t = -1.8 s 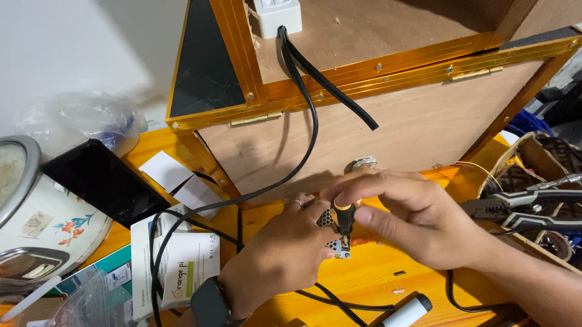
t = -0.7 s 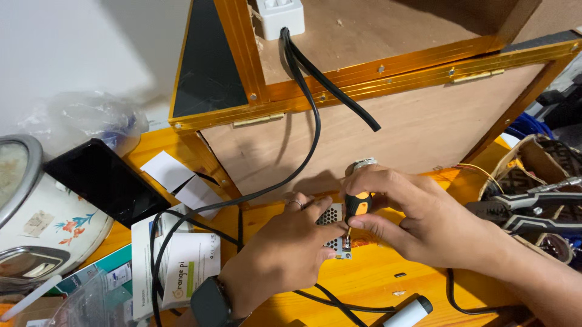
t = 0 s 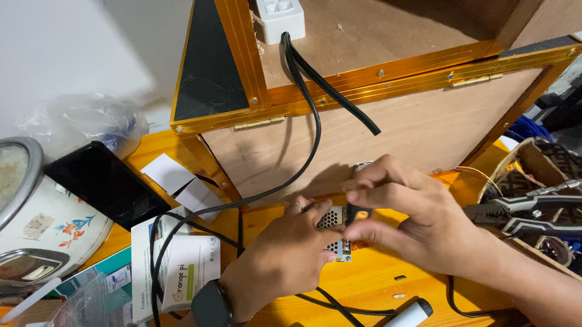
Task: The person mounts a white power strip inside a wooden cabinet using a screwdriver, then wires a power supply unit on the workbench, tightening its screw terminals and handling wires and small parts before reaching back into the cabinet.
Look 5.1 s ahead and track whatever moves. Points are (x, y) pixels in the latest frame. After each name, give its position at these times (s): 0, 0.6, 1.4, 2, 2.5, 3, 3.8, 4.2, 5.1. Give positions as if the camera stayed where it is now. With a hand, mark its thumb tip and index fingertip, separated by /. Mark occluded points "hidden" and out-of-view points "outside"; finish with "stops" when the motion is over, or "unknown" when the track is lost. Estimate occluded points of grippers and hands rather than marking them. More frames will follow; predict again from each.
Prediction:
black and orange screwdriver: (357, 213) (352, 219) (367, 222) (359, 229) (360, 211) (354, 220) (351, 217) (351, 218) (363, 193)
right hand: (352, 239)/(358, 199) (353, 239)/(360, 209) (371, 233)/(375, 212) (348, 230)/(351, 239) (352, 190)/(357, 189) (354, 221)/(343, 205) (359, 213)/(349, 207) (358, 216)/(347, 205) (359, 210)/(353, 174)

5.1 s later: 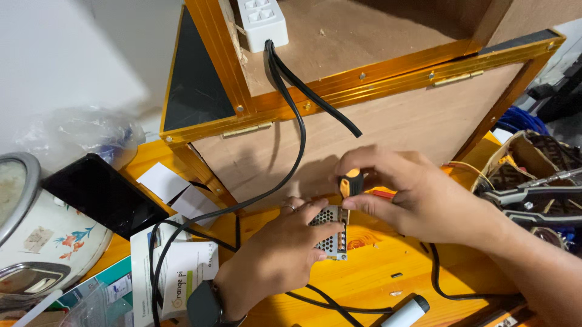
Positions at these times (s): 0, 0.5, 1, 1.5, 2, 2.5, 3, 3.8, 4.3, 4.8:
left hand: (322, 259)/(338, 228) (326, 261)/(341, 228) (323, 262)/(341, 231) (321, 252)/(343, 232) (312, 252)/(342, 238) (322, 252)/(337, 219) stops
right hand: (347, 208)/(339, 173) (345, 207)/(340, 175) (333, 211)/(340, 172) (325, 193)/(323, 192) (328, 182)/(336, 206) (334, 191)/(312, 153) (348, 195)/(332, 181) (345, 206)/(347, 192) (339, 199)/(341, 181) (336, 194)/(330, 177)

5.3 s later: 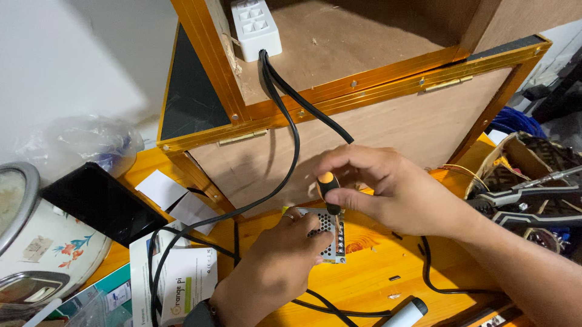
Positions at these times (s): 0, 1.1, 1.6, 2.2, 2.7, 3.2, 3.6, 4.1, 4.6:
black and orange screwdriver: (331, 195) (339, 188) (339, 187) (340, 190) (353, 194) (349, 210) (345, 194) (340, 196) (339, 189)
left hand: (317, 260)/(329, 241) (313, 261)/(337, 240) (315, 259)/(338, 240) (315, 259)/(338, 240) (320, 260)/(341, 247) (311, 263)/(340, 255) stops
right hand: (330, 201)/(319, 179) (327, 205)/(327, 180) (328, 205)/(325, 176) (329, 206)/(326, 185) (323, 184)/(351, 207) (319, 180)/(331, 196) (335, 206)/(329, 180) (335, 213)/(315, 192) (337, 198)/(312, 166)

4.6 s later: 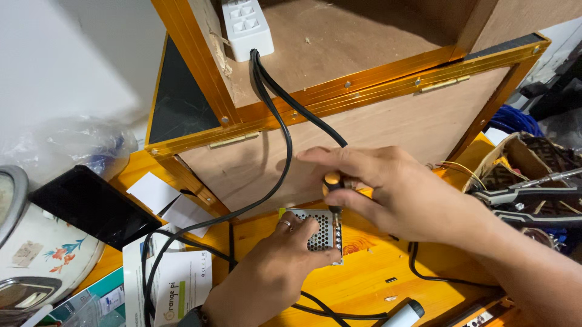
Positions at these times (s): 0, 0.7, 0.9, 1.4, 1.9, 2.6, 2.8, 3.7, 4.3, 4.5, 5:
black and orange screwdriver: (333, 192) (334, 190) (340, 190) (335, 193) (337, 190) outside outside outside outside (578, 141) (559, 151)
black and grey wire stripper pliers: (500, 206) (500, 206) (500, 206) (500, 206) (500, 206) (500, 206) (500, 206) (477, 169) (436, 194) (452, 189) (442, 197)
left hand: (304, 265)/(335, 257) (307, 264)/(336, 255) (306, 265)/(335, 257) (305, 266)/(335, 256) (305, 261)/(338, 252) (325, 256)/(351, 237) (401, 248)/(418, 237) (525, 166)/(505, 150) (462, 197)/(442, 184) (473, 200)/(488, 183) (457, 219)/(461, 213)
right hand: (331, 200)/(305, 168) (338, 201)/(318, 178) (334, 194)/(317, 164) (324, 196)/(328, 173) (330, 202)/(320, 182) outside outside outside outside (581, 144)/(568, 120) (555, 159)/(546, 140)

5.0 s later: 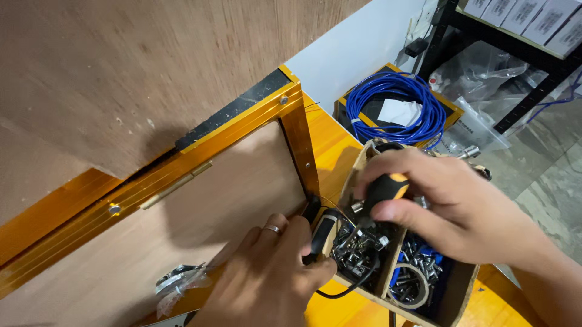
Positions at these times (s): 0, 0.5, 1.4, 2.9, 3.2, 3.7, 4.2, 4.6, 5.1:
black and orange screwdriver: (380, 197) (371, 212) (364, 203) (390, 213) (400, 219) (410, 214) (412, 221) (413, 216) (391, 276)
left hand: (311, 290)/(319, 274) (306, 303)/(318, 282) (309, 289)/(314, 278) (333, 253)/(325, 250) (345, 258)/(334, 259) (367, 255)/(355, 249) (356, 260)/(352, 249) (348, 271)/(355, 258) outside
right hand: (377, 209)/(367, 184) (377, 225)/(364, 199) (364, 211)/(358, 196) (397, 227)/(387, 192) (406, 234)/(395, 199) (411, 229)/(398, 194) (413, 237)/(400, 202) (424, 224)/(406, 192) (409, 285)/(387, 219)

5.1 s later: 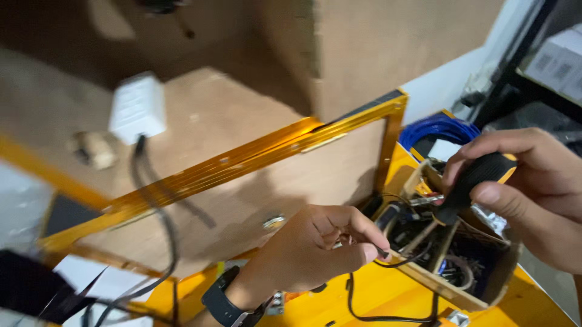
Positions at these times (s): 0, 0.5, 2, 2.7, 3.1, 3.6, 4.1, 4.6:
black and orange screwdriver: (469, 186) (310, 263) (117, 40) (184, 116) (291, 250) (269, 278) (275, 300) hidden
small black screw: (382, 253) (281, 273) (256, 211) (276, 246) (274, 235) (279, 228) (281, 232) hidden
small red screwdriver: (334, 239) (334, 239) (334, 239) (334, 239) (334, 239) (333, 232) (333, 224) (332, 214)
left hand: (365, 252)/(375, 250) (271, 277)/(280, 265) (252, 223)/(268, 209) (272, 265)/(283, 244) (277, 246)/(279, 237) (277, 235)/(287, 224) (279, 242)/(285, 229) (287, 302)/(293, 287)
right hand: (481, 190)/(471, 154) (335, 218)/(328, 185) (171, 48)/(165, 20) (264, 123)/(258, 97) (308, 261)/(314, 233) (301, 267)/(299, 260) (324, 239)/(319, 242) (328, 237)/(316, 216)

